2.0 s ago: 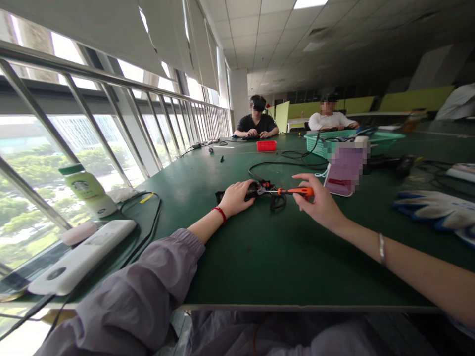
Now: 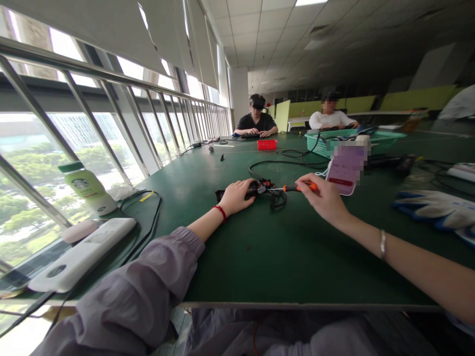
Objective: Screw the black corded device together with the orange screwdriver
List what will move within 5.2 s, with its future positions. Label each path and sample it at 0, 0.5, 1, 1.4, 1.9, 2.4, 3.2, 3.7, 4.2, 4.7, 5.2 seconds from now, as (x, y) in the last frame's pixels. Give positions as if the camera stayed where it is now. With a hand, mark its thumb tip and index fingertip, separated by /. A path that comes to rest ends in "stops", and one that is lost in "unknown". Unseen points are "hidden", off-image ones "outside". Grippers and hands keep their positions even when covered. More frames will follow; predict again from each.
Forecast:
right hand: (298, 185)/(296, 187) (295, 187)/(294, 183) (297, 186)/(296, 180) (298, 187)/(297, 177) (300, 183)/(296, 181) (299, 183)/(296, 178) (295, 189)/(295, 177) (295, 192)/(296, 175) (297, 190)/(295, 179) stops

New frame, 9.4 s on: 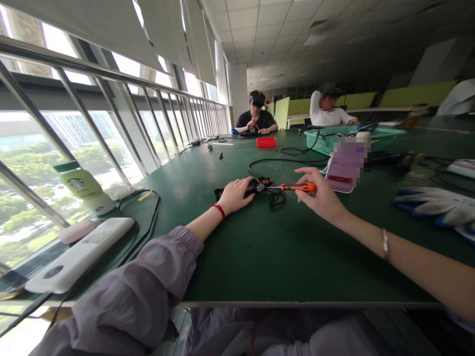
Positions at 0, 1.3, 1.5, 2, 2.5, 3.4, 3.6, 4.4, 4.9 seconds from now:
orange screwdriver: (296, 187) (286, 212) (286, 212) (286, 212) (286, 212) (295, 207) (291, 214) stops
black corded device: (246, 189) (186, 188) (167, 187) (164, 189) (185, 173) (246, 187) stops
left hand: (254, 194)/(253, 180) (195, 191)/(190, 189) (177, 186)/(171, 182) (170, 186)/(167, 179) (192, 176)/(196, 169) (235, 185)/(231, 181) (195, 184)/(197, 181) (204, 188)/(209, 189) (202, 190)/(210, 186)
right hand: (293, 190)/(294, 174) (287, 225)/(275, 217) (288, 225)/(276, 217) (290, 224)/(276, 217) (292, 224)/(277, 217) (285, 213)/(284, 211) (286, 224)/(281, 217) stops

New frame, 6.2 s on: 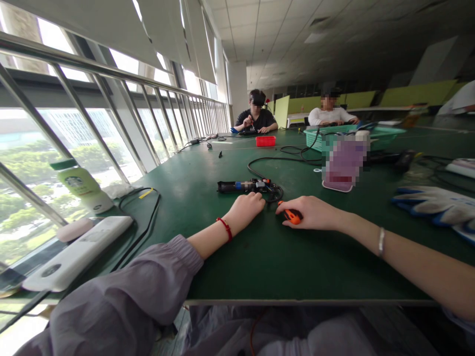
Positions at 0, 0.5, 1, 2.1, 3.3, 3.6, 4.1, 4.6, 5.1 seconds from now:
orange screwdriver: (289, 214) (288, 208) (282, 212) (289, 214) (279, 198) stops
left hand: (257, 206)/(258, 208) (247, 200)/(252, 200) (237, 192)/(240, 194) (231, 191)/(236, 193) stops
right hand: (285, 224)/(278, 216) (284, 219)/(276, 210) (282, 225)/(272, 216) (289, 225)/(281, 222) (279, 209)/(269, 200) stops

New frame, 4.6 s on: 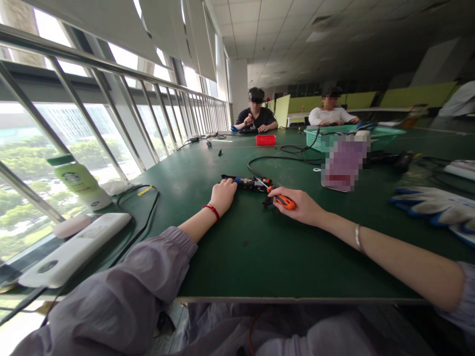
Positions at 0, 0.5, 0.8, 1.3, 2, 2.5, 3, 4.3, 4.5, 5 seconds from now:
orange screwdriver: (278, 197) (278, 196) (278, 196) (278, 196) (278, 197) (278, 197) (277, 197) (276, 207) (278, 203) (277, 201)
right hand: (277, 207)/(268, 199) (278, 207)/(269, 199) (279, 207)/(270, 200) (278, 206)/(269, 199) (279, 206)/(270, 199) (279, 207)/(270, 201) (278, 208)/(268, 200) (277, 217)/(268, 213) (279, 213)/(270, 208) (279, 211)/(270, 206)

